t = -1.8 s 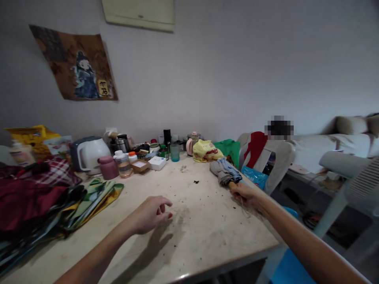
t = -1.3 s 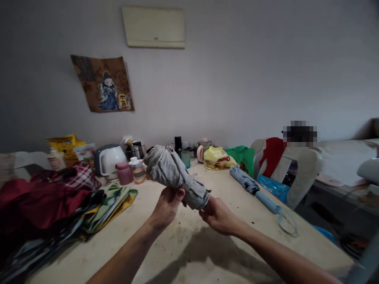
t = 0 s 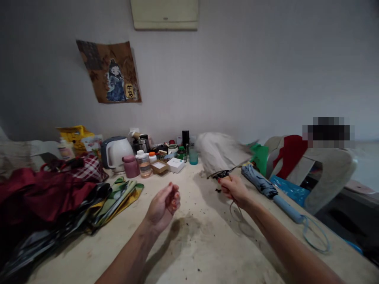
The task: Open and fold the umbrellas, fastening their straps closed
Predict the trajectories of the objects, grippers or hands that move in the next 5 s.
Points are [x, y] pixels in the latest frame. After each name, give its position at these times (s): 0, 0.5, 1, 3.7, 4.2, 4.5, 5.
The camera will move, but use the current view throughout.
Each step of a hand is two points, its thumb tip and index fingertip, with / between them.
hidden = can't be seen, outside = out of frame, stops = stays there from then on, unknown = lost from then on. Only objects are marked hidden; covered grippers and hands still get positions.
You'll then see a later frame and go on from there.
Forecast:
grey folding umbrella with black lining: [222, 156] [202, 155] [187, 149] [227, 94] [259, 1] outside outside
left hand: [175, 184]/[177, 189] [201, 206]/[199, 213] [194, 204]/[198, 205] unknown
right hand: [216, 177]/[222, 179] [218, 172]/[216, 176] [191, 183]/[193, 189] [215, 99]/[219, 99] [217, 90]/[220, 90] [222, 84]/[225, 83] [235, 79]/[237, 77]

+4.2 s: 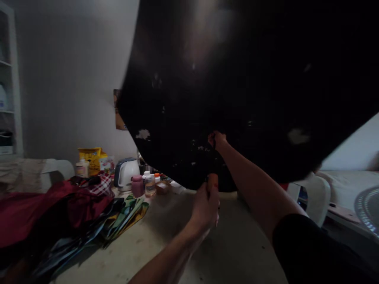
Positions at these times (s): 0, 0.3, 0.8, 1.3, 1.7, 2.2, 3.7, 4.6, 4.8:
grey folding umbrella with black lining: [228, 106] [224, 103] [235, 99] [230, 106] [223, 152] [188, 170] [112, 212] stops
light blue folding umbrella: [252, 204] [252, 204] [252, 204] [252, 204] [252, 204] [252, 204] hidden [191, 183] [186, 184]
left hand: [218, 181]/[214, 192] [220, 182]/[216, 192] [226, 192]/[223, 204] [230, 176]/[224, 185] [216, 167]/[211, 177] [193, 187]/[189, 192] [127, 248]/[131, 245] [192, 185]/[191, 194] [187, 187]/[186, 202]
right hand: [213, 131]/[215, 132] [216, 128]/[217, 129] [223, 127]/[224, 126] [221, 132]/[219, 132] [211, 156]/[207, 161] [192, 192]/[183, 193] unknown

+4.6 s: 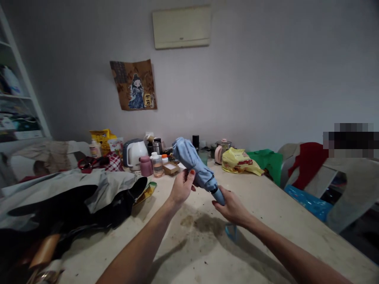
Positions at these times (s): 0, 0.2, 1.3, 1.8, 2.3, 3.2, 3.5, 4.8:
light blue folding umbrella: [195, 167] [190, 167] [260, 149] [209, 160] [231, 142] [233, 149] [226, 149] [231, 44]
left hand: [196, 171]/[196, 179] [191, 172]/[190, 188] [228, 186]/[227, 184] [223, 173]/[222, 180] [236, 170]/[233, 172] [229, 169]/[231, 178] [227, 163]/[224, 170] [221, 111]/[224, 111]
right hand: [215, 203]/[215, 197] [216, 199]/[214, 195] [240, 181]/[244, 186] [216, 199]/[218, 200] [224, 189]/[226, 188] [220, 196]/[220, 197] [217, 193]/[218, 195] [218, 157]/[224, 160]

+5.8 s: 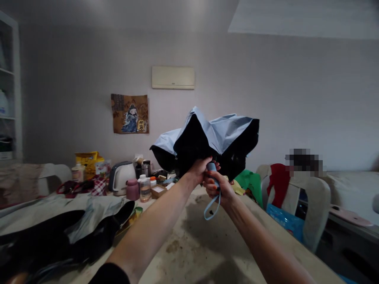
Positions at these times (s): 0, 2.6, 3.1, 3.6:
light blue folding umbrella: [206, 144] [158, 173] [138, 191] [123, 205]
right hand: [207, 171]/[212, 179] [167, 225]/[169, 227] [183, 206]/[185, 204] [185, 227]/[185, 225]

